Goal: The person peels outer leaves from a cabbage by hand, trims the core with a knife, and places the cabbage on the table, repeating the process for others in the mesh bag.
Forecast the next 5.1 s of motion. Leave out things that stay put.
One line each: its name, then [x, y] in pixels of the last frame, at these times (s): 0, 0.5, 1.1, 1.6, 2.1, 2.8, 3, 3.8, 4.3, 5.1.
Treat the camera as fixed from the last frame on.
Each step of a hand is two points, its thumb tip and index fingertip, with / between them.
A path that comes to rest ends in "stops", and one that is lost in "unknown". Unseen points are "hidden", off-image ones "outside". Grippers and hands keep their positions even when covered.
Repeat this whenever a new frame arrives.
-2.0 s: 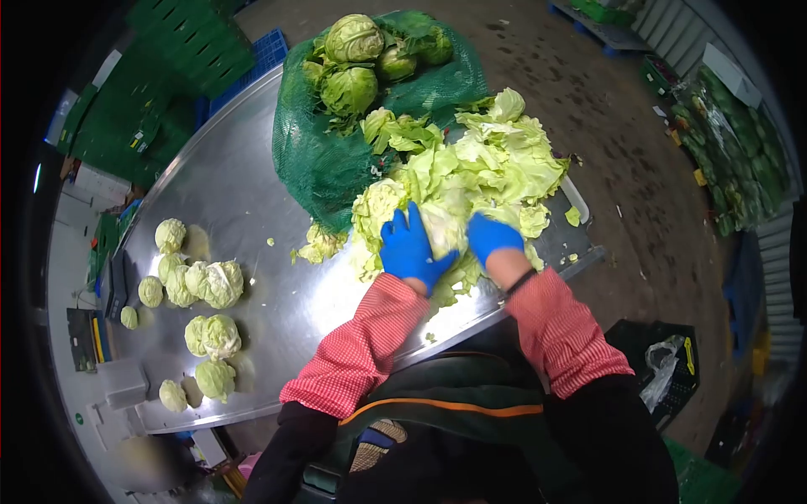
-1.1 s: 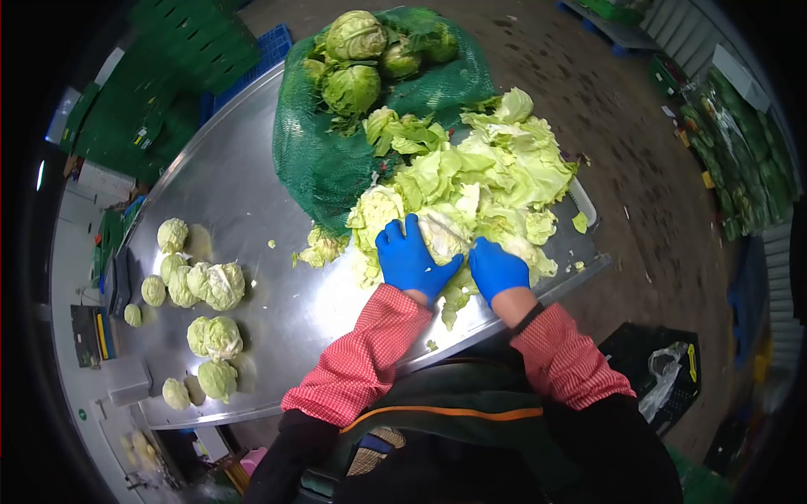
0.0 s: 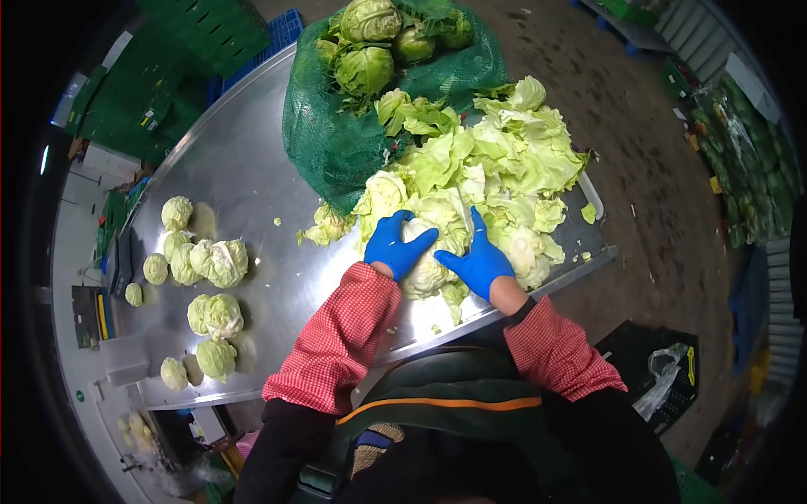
pale green cabbage: [422, 258] [395, 273] [399, 282] [362, 262] [371, 248] [387, 237] [389, 235] [351, 280] [362, 262] [365, 255]
small knife: hidden [466, 202] [410, 197] [369, 228] [387, 215] [400, 233] [403, 227] [393, 236] [386, 242] [361, 202]
left hand: [435, 236]/[408, 216] [377, 263]/[372, 241] [422, 307]/[402, 258] [327, 261]/[353, 274] [378, 259]/[336, 232] [404, 252]/[356, 213] [407, 246]/[360, 211] [353, 306]/[320, 269] [385, 270]/[323, 246] [391, 272]/[333, 234]
right hand: [441, 255]/[479, 208] [463, 247]/[475, 209] [424, 230]/[427, 188] [376, 267]/[387, 232] [397, 237]/[403, 223] [429, 260]/[431, 250] [428, 239]/[431, 235] [395, 225]/[413, 214] [399, 256]/[401, 246] [370, 229]/[379, 203]

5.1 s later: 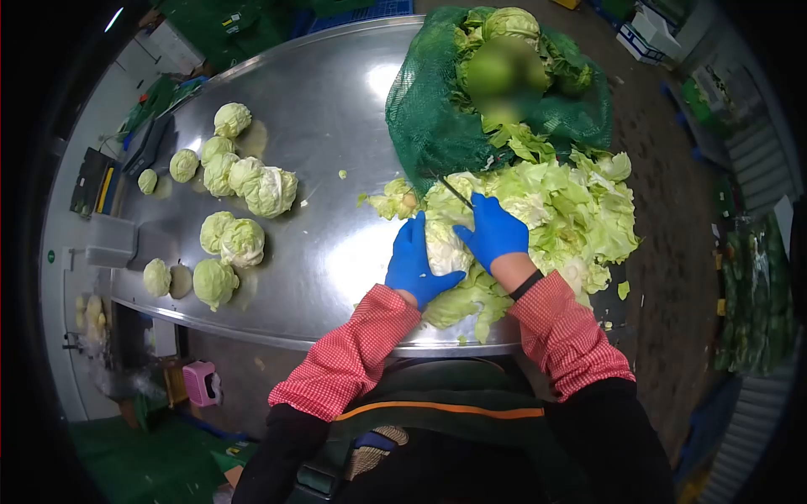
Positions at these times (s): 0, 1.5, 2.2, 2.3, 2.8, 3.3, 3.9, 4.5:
pale green cabbage: [441, 247] [421, 241] [422, 253] [416, 256] [365, 228] [423, 247] [447, 240] [448, 254]
small knife: [459, 197] [431, 241] [450, 205] [431, 194] [414, 211] [449, 206] [465, 241] [453, 234]
left hand: [459, 273]/[419, 214] [441, 267]/[390, 216] [434, 286]/[399, 229] [427, 290]/[392, 233] [304, 246]/[348, 223] [428, 282]/[394, 227] [467, 252]/[434, 209] [466, 281]/[434, 222]
right hand: [457, 226]/[473, 205] [458, 263]/[460, 260] [446, 217]/[467, 196] [436, 218]/[448, 199] [404, 241]/[421, 190] [452, 226]/[455, 240] [491, 263]/[492, 262] [467, 229]/[474, 211]

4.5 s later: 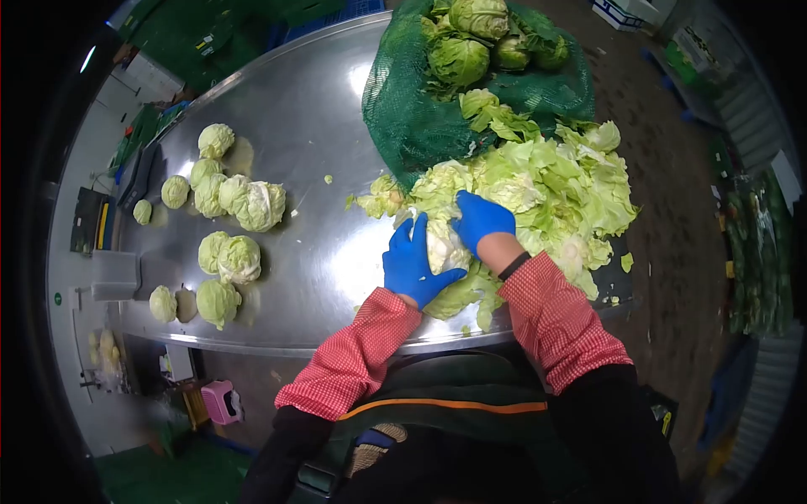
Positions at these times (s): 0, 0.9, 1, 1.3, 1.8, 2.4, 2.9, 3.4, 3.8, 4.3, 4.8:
pale green cabbage: [439, 246] [369, 242] [376, 246] [371, 249] [320, 248] [275, 252] stops
leafy green cabbage: [459, 62] [459, 62] [459, 62] [459, 62] [459, 62] [459, 62] [459, 62] [459, 62] [458, 64] [482, 87] [476, 223]
small knife: [440, 225] [413, 215] [410, 221] [374, 215] [373, 232] hidden hidden [587, 117] [490, 55] [509, 124] [525, 223]
green mesh bag of cabbages: [468, 86] [468, 86] [468, 86] [468, 86] [468, 86] [468, 86] [468, 86] [479, 72] [477, 91] stops
pile of loose cabbage leaves: [541, 207] [541, 207] [541, 207] [541, 207] [541, 207] [547, 209] [581, 193] [607, 194] stops
left hand: [460, 272]/[420, 216] [323, 239]/[364, 218] [320, 243]/[362, 226] [319, 245]/[355, 226] [326, 269]/[310, 238] [479, 189]/[444, 175] [607, 178]/[584, 149] [444, 110]/[427, 101] [437, 54]/[428, 68] [468, 77]/[452, 72] [482, 231]/[442, 200]
right hand: [455, 218]/[460, 200] [404, 243]/[415, 228] [401, 255]/[414, 233] [389, 252]/[396, 217] [374, 265]/[388, 239] [478, 304]/[478, 265] [599, 247]/[598, 218] [591, 128]/[587, 111] [487, 66]/[493, 55] [512, 95]/[513, 92] [533, 235]/[536, 229]

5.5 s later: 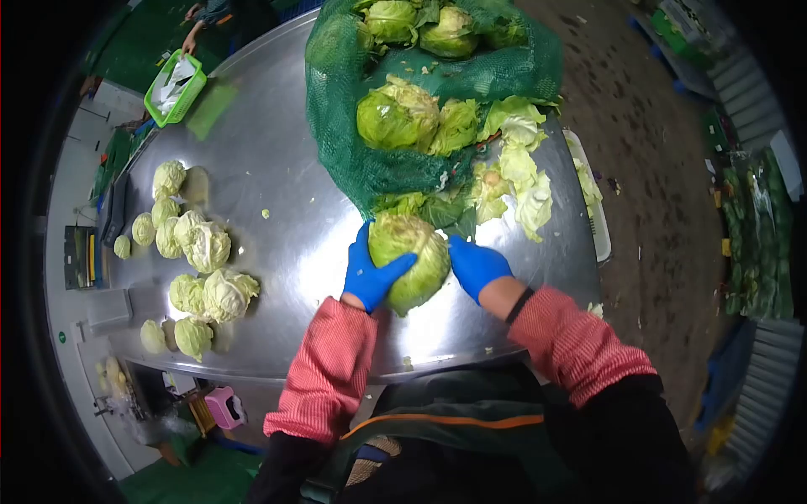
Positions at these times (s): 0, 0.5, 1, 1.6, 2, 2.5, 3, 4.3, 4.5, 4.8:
leafy green cabbage: [409, 260] [397, 268] [388, 284] [404, 297] [421, 300] [453, 279] [451, 303] [448, 290] [443, 292] [442, 286]
small knife: [444, 236] [431, 227] [438, 232] [462, 235] [425, 234] [474, 265] [492, 237] hidden hidden hidden
left hand: [411, 260]/[373, 223] [388, 288]/[361, 232] [365, 292]/[355, 260] [394, 293]/[371, 252] [417, 318]/[379, 252] [465, 285]/[429, 237] [447, 319]/[427, 262] [447, 325]/[421, 260] [444, 330]/[418, 265] [448, 326]/[419, 252]
right hand: [456, 255]/[455, 248] [444, 258]/[449, 247] [437, 260]/[452, 242] [465, 273]/[475, 255] [433, 281]/[444, 243] [499, 297]/[501, 294] [486, 246]/[498, 229] [465, 276]/[495, 235] [475, 240]/[483, 223] [475, 278]/[490, 252]

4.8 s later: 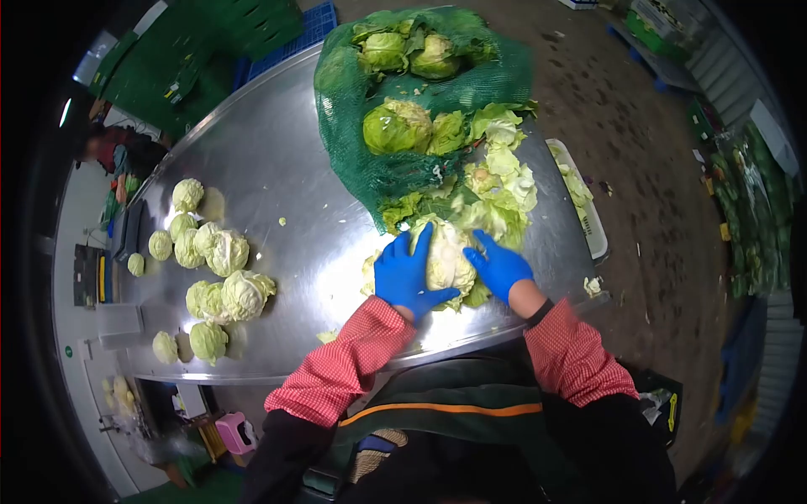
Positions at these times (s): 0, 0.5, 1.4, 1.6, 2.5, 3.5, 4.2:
leafy green cabbage: [443, 258] [458, 255] [453, 259] [452, 266] [410, 258] [428, 275] [435, 251]
left hand: [451, 293]/[420, 227] [466, 277]/[427, 218] [463, 290]/[431, 232] [459, 301]/[429, 244] [412, 260]/[368, 235] [431, 304]/[403, 252] [450, 271]/[410, 218]
right hand: [471, 250]/[483, 231] [491, 251]/[496, 253] [466, 229]/[474, 217] [479, 225]/[485, 214] [447, 259]/[454, 249] [461, 230]/[469, 217] [467, 267]/[473, 264]

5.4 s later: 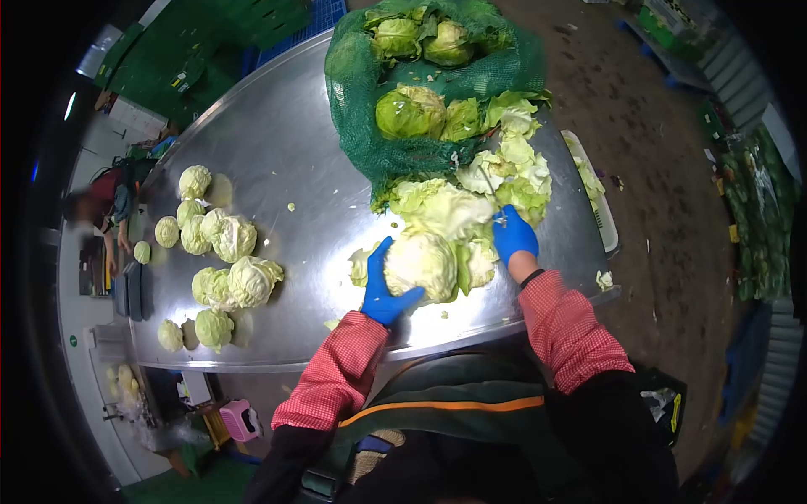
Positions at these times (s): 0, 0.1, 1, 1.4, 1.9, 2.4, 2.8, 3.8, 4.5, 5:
leafy green cabbage: [420, 265] [420, 262] [431, 259] [423, 255] [420, 243] [434, 240] [432, 233] [431, 257] [441, 242] [434, 218]
small knife: [493, 193] [494, 201] hidden hidden hidden hidden [447, 215] [462, 195] [451, 207] [443, 216]
left hand: [423, 291]/[389, 240] [421, 286]/[387, 240] [438, 291]/[407, 232] [422, 283]/[399, 226] [429, 262]/[388, 219] [415, 245]/[390, 209] [450, 243]/[400, 211] [440, 283]/[396, 234] [452, 268]/[436, 207] [456, 233]/[400, 196]
right hand: [493, 221]/[501, 214] [486, 222]/[500, 209] [442, 285]/[460, 234] [438, 279]/[455, 238] [470, 276]/[479, 258] [453, 221]/[469, 215] [472, 237]/[474, 228] [467, 210]/[473, 204] [467, 226]/[471, 203] [475, 233]/[477, 230]

